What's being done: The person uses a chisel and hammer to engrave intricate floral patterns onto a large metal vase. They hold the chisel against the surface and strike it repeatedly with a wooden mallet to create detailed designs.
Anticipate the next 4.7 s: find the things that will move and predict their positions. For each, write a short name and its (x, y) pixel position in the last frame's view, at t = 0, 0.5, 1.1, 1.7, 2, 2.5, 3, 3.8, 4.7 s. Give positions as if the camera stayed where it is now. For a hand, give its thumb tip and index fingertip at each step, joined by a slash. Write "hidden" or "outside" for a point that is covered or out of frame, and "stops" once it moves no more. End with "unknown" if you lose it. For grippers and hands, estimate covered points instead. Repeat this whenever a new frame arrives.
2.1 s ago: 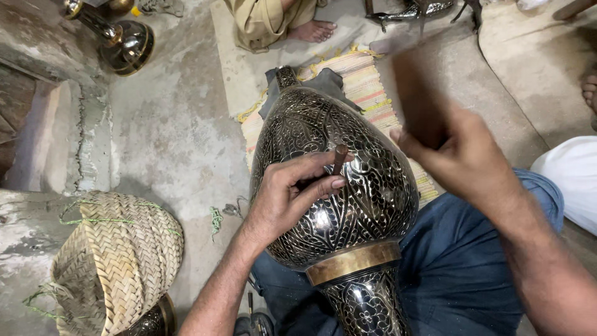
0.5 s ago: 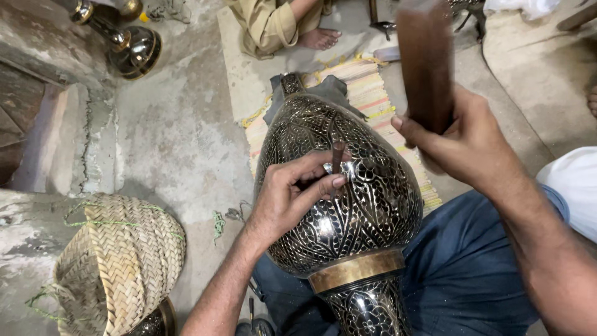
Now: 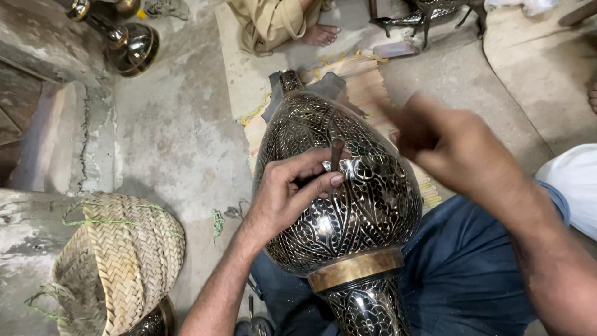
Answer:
wooden mallet stick: (401, 123) (378, 140) (382, 139) (382, 125) (399, 110) (385, 120) (378, 144) (311, 100) (305, 91)
small metal chisel: (336, 159) (335, 166) (331, 158) (333, 157) (331, 155) (332, 154) (300, 161) (286, 169) (289, 167)
left hand: (336, 181)/(339, 150) (337, 183)/(338, 170) (332, 175)/(334, 153) (337, 174)/(337, 151) (334, 176)/(335, 149) (334, 175)/(339, 148) (310, 171)/(308, 151) (301, 178)/(287, 166) (303, 176)/(285, 163)
right hand: (404, 149)/(402, 130) (402, 149)/(406, 126) (407, 157)/(414, 136) (405, 128)/(410, 115) (400, 133)/(410, 124) (403, 148)/(403, 128) (402, 156)/(397, 132) (331, 106)/(309, 76) (338, 116)/(309, 80)

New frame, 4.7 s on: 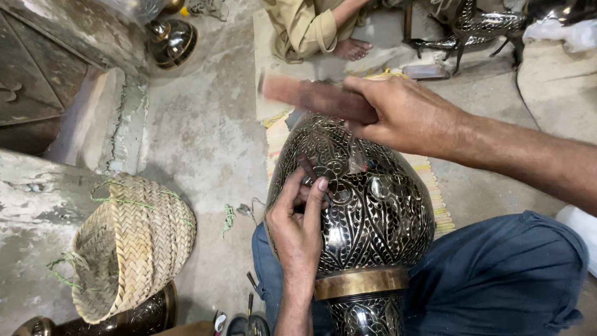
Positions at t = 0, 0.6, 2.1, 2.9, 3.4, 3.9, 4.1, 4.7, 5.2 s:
wooden mallet stick: (336, 103) (337, 126) (334, 130) (345, 137) (399, 157) (426, 123) (421, 125) (397, 158) (396, 166)
small metal chisel: (310, 173) (309, 175) (306, 182) (308, 182) (336, 189) (338, 187) (338, 186) (338, 188) (336, 196)
left hand: (322, 184)/(306, 168) (321, 187)/(308, 170) (320, 191)/(305, 177) (320, 193)/(304, 175) (341, 206)/(345, 188) (338, 206)/(342, 185) (338, 207)/(342, 187) (337, 207)/(344, 187) (342, 213)/(339, 194)
right hand: (364, 131)/(341, 92) (357, 124)/(343, 100) (361, 120)/(334, 97) (375, 131)/(353, 109) (415, 168)/(417, 147) (411, 157)/(422, 147) (412, 162)/(421, 146) (412, 179)/(419, 150) (415, 173)/(417, 154)

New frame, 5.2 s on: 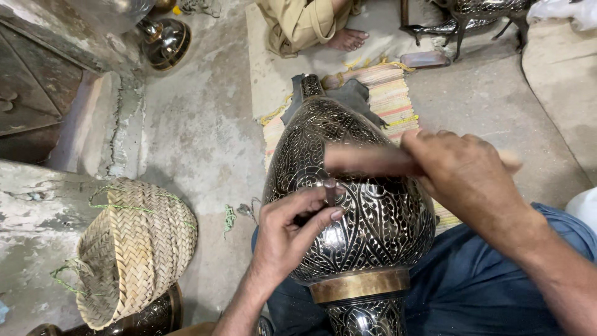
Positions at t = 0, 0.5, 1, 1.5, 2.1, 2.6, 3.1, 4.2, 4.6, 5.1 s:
wooden mallet stick: (392, 161) (396, 156) (399, 168) (423, 132) (375, 111) (373, 73) (369, 115) (371, 118) (386, 80) (380, 120)
small metal chisel: (330, 195) (335, 195) (337, 199) (261, 182) (338, 153) (340, 155) (335, 153) (342, 154) stops
left hand: (337, 213)/(333, 193) (338, 214)/(338, 193) (333, 218)/(336, 198) (277, 191)/(277, 177) (346, 170)/(337, 150) (347, 168)/(337, 149) (344, 169)/(335, 152) (347, 169)/(340, 150) (347, 167)/(339, 145) (349, 170)/(342, 151)
right hand: (413, 167)/(414, 147) (413, 155)/(424, 140) (413, 189)/(418, 159) (412, 157)/(425, 144) (394, 122)/(390, 97) (376, 113)/(367, 83) (390, 123)/(388, 103) (394, 129)/(395, 111) (384, 127)/(381, 104) (396, 130)/(403, 115)

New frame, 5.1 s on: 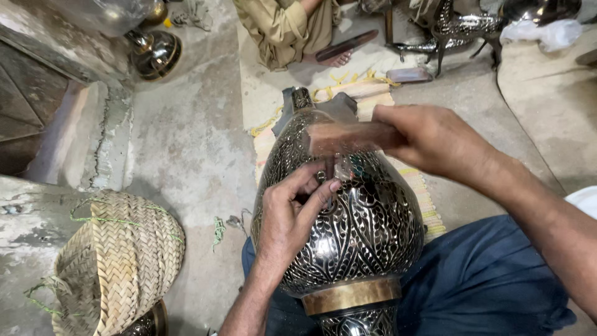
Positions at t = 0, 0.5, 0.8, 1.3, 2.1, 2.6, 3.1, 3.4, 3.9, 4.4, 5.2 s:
wooden mallet stick: (366, 137) (366, 140) (367, 130) (387, 104) (396, 93) (393, 101) (366, 144) (369, 140) (390, 122) (380, 138) (412, 150)
left hand: (335, 186)/(329, 167) (336, 188)/(330, 171) (331, 190)/(323, 174) (331, 186)/(327, 169) (330, 188)/(327, 168) (332, 190)/(330, 167) (330, 190)/(325, 171) (330, 191)/(325, 171) (330, 194)/(330, 172) (331, 195)/(331, 174) (333, 196)/(341, 172)
right hand: (380, 146)/(387, 133) (383, 151)/(388, 131) (382, 148)/(384, 117) (385, 130)/(400, 121) (383, 130)/(387, 102) (377, 145)/(378, 122) (388, 160)/(392, 138) (386, 154)/(391, 139) (384, 154)/(394, 137) (390, 162)/(394, 150) (400, 168)/(411, 162)

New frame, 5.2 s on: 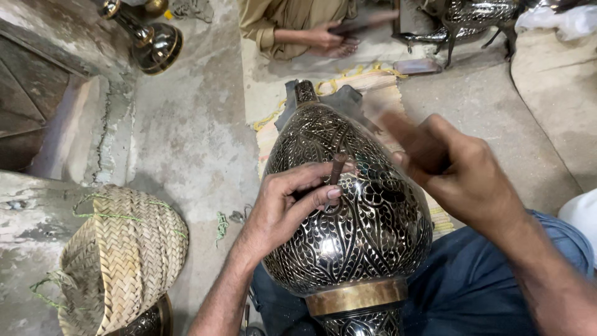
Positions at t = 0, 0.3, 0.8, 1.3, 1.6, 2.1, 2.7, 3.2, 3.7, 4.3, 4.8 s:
wooden mallet stick: (418, 145) (388, 152) (390, 160) (420, 146) (392, 161) (403, 147) (382, 148) (383, 147) (368, 139) (367, 142) (383, 144)
right hand: (406, 164)/(417, 158) (409, 171)/(420, 155) (414, 167)/(421, 149) (409, 168)/(420, 153) (421, 183)/(425, 161) (422, 150)/(428, 142) (407, 164)/(412, 142) (411, 160)/(412, 139) (389, 147)/(391, 132) (390, 157)/(386, 119) (397, 159)/(401, 141)

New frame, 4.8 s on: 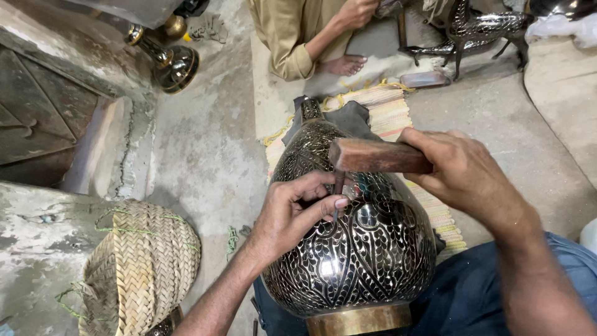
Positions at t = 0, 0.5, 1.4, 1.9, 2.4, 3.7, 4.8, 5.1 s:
wooden mallet stick: (384, 157) (383, 156) (424, 111) (412, 125) (393, 146) (388, 141) (382, 152) (390, 142)
right hand: (399, 171)/(403, 153) (400, 171)/(403, 146) (401, 154)/(408, 151) (392, 159)/(396, 142) (397, 167)/(395, 159) (401, 152)/(412, 129) (391, 169)/(402, 151) (397, 155)/(405, 146)

